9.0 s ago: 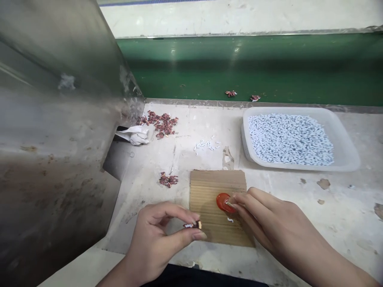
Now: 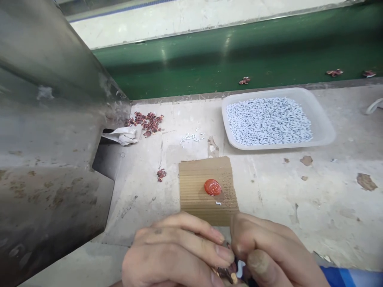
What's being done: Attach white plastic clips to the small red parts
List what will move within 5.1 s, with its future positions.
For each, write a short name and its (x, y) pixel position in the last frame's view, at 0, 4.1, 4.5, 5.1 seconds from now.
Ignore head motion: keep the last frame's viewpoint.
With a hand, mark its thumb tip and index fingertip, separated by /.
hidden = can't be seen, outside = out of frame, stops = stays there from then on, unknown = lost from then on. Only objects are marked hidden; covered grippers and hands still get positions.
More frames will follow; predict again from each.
small red plastic part: (161, 174) hidden (175, 243) (155, 208)
white plastic clip: hidden hidden (220, 243) (213, 186)
left hand: outside/(235, 284) outside/(238, 286) (200, 244)/(211, 229) (165, 211)/(166, 206)

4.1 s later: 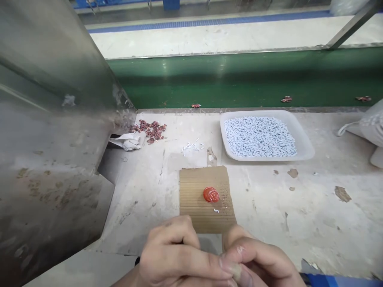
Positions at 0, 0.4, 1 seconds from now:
small red plastic part: hidden (183, 243) (159, 213)
white plastic clip: hidden (220, 245) (212, 193)
left hand: outside/(241, 272) (204, 243)/(214, 229) (166, 216)/(169, 210)

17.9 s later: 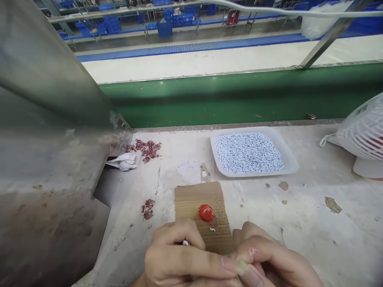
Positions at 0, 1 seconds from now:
left hand: outside/(239, 267) outside/(233, 283)

